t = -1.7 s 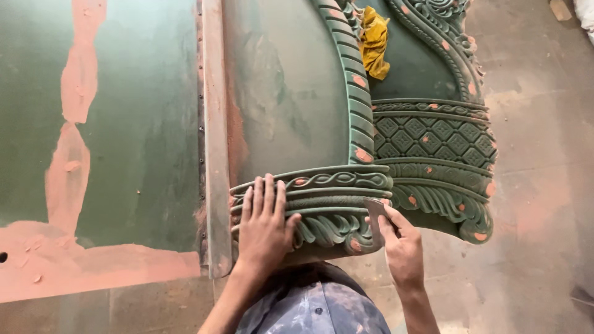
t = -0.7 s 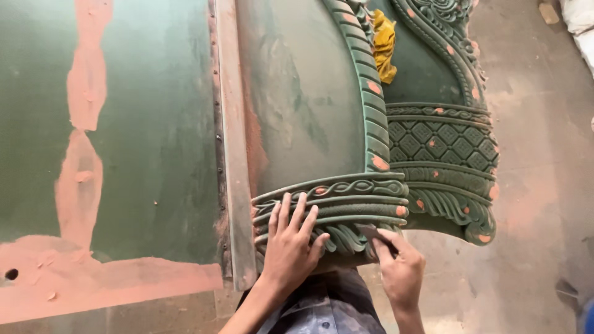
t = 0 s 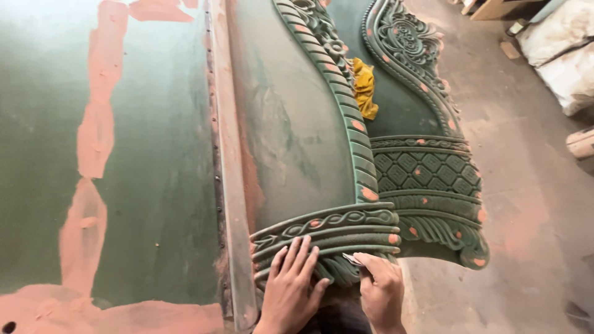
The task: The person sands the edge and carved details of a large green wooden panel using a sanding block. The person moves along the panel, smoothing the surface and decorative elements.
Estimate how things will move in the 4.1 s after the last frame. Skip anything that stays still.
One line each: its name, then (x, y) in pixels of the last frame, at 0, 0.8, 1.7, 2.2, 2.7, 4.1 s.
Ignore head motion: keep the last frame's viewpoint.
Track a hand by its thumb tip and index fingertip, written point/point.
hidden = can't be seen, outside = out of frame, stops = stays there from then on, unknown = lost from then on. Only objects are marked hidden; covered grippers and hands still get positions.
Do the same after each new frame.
folded gray-brown sandpaper piece: (355, 262) (362, 259) (363, 258) (323, 200) (321, 210) (333, 165)
left hand: (325, 282)/(314, 248) (323, 289)/(314, 245) (331, 292)/(318, 239) (326, 284)/(310, 242) (289, 280)/(264, 247) (307, 230)/(289, 219)
right hand: (363, 266)/(358, 255) (354, 258)/(364, 241) (354, 259)/(367, 238) (330, 209)/(323, 201) (314, 212)/(311, 210) (336, 168)/(342, 165)

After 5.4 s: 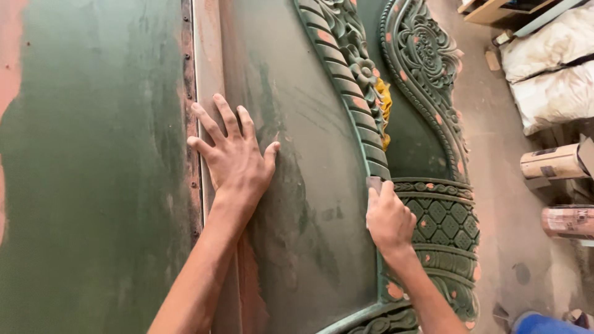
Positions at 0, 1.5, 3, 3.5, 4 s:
folded gray-brown sandpaper piece: (374, 186) hidden (351, 183) hidden hidden
left hand: (274, 144)/(239, 106) (274, 146)/(241, 109) (303, 232)/(273, 195) (347, 315)/(312, 291) (352, 313)/(316, 293)
right hand: (370, 190)/(383, 190) outside (368, 183)/(357, 180) (382, 208)/(359, 206) (383, 209)/(368, 209)

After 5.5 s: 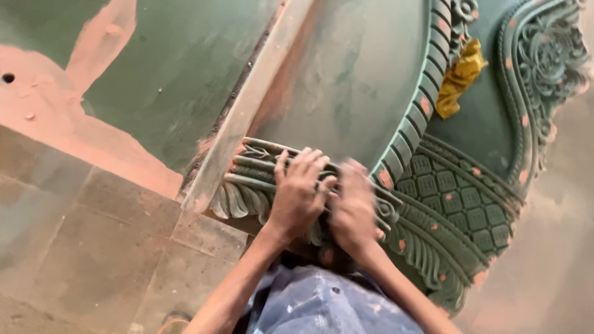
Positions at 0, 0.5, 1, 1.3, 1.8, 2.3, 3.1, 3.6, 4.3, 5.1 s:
folded gray-brown sandpaper piece: hidden hidden hidden (322, 228) (285, 230) (258, 216) (341, 257) (330, 269) (328, 266) (362, 244)
left hand: (329, 179)/(323, 159) (252, 156)/(255, 128) (239, 153)/(256, 134) (238, 154)/(256, 138) (242, 151)/(261, 142) (241, 148)/(261, 140) (251, 238)/(260, 191) (289, 265)/(319, 236) (284, 278)/(316, 238) (310, 285)/(328, 248)
right hand: (331, 194)/(340, 164) (275, 187)/(292, 154) (277, 236)/(302, 204) (291, 247)/(316, 218) (245, 248)/(262, 211) (236, 246)/(229, 211) (316, 283)/(340, 248) (305, 289)/(342, 264) (297, 285)/(332, 268) (360, 269)/(358, 236)

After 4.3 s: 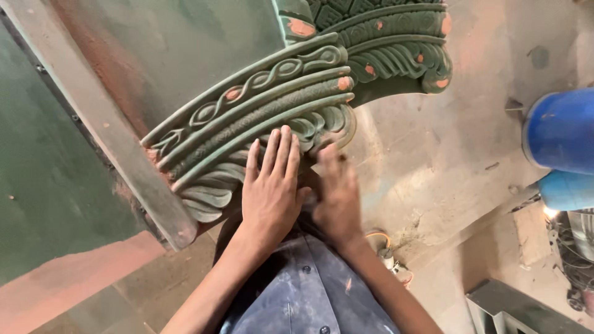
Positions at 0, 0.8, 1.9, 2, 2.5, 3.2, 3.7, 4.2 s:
folded gray-brown sandpaper piece: (327, 145) (332, 99) (351, 106) (341, 101) (313, 99) (298, 104) (324, 92) (288, 106)
left hand: (306, 190)/(294, 137) (328, 173)/(310, 133) (326, 134)/(322, 130) (317, 136)/(311, 131) (306, 147)/(298, 143) (328, 151)/(318, 146) (312, 134)/(298, 131) (274, 156)/(261, 153)
right hand: (321, 183)/(330, 142) (350, 119)/(323, 97) (357, 113)/(353, 99) (350, 104)/(343, 92) (328, 99)/(314, 99) (320, 96)/(305, 95) (332, 91)/(326, 84) (289, 104)/(277, 106)

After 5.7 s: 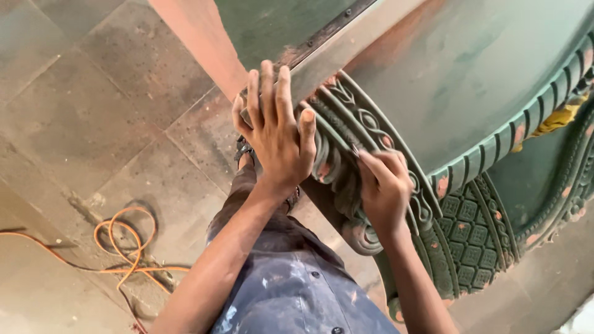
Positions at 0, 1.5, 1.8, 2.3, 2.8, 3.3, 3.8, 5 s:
folded gray-brown sandpaper piece: (357, 152) (390, 222) (417, 269) (407, 239) (361, 150) (357, 138) (389, 183) (420, 185)
left hand: (304, 109)/(282, 70) (282, 94)/(275, 70) (280, 94)/(276, 66) (284, 96)/(279, 70) (292, 101)/(283, 76) stops
right hand: (357, 153)/(357, 144) (391, 229)/(393, 222) (409, 269)/(419, 262) (408, 241)/(413, 233) (379, 175)/(377, 164) (367, 155)/(364, 145) (394, 195)/(403, 179) (419, 205)/(421, 196)

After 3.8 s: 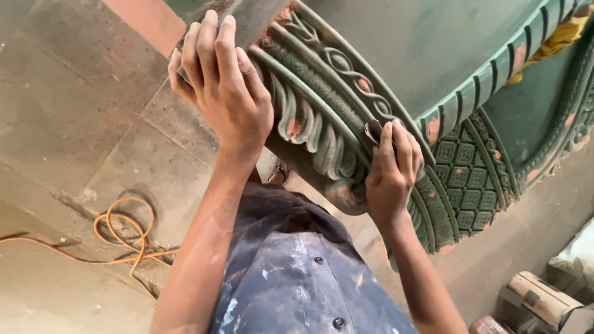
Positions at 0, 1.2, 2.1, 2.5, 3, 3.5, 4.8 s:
folded gray-brown sandpaper piece: (374, 133) (407, 130) (265, 92) (348, 156) (322, 128) (298, 83) (333, 157)
left hand: (239, 49)/(227, 17) (241, 45)/(227, 14) (215, 68)/(222, 45) (216, 97)/(217, 57) (203, 114)/(219, 72) (258, 136)/(271, 91) (306, 143)/(320, 136)
right hand: (380, 145)/(388, 125) (408, 153)/(409, 142) (239, 134)/(263, 91) (318, 157)/(328, 125) (298, 129)/(300, 100) (256, 123)/(277, 92) (361, 194)/(373, 181)

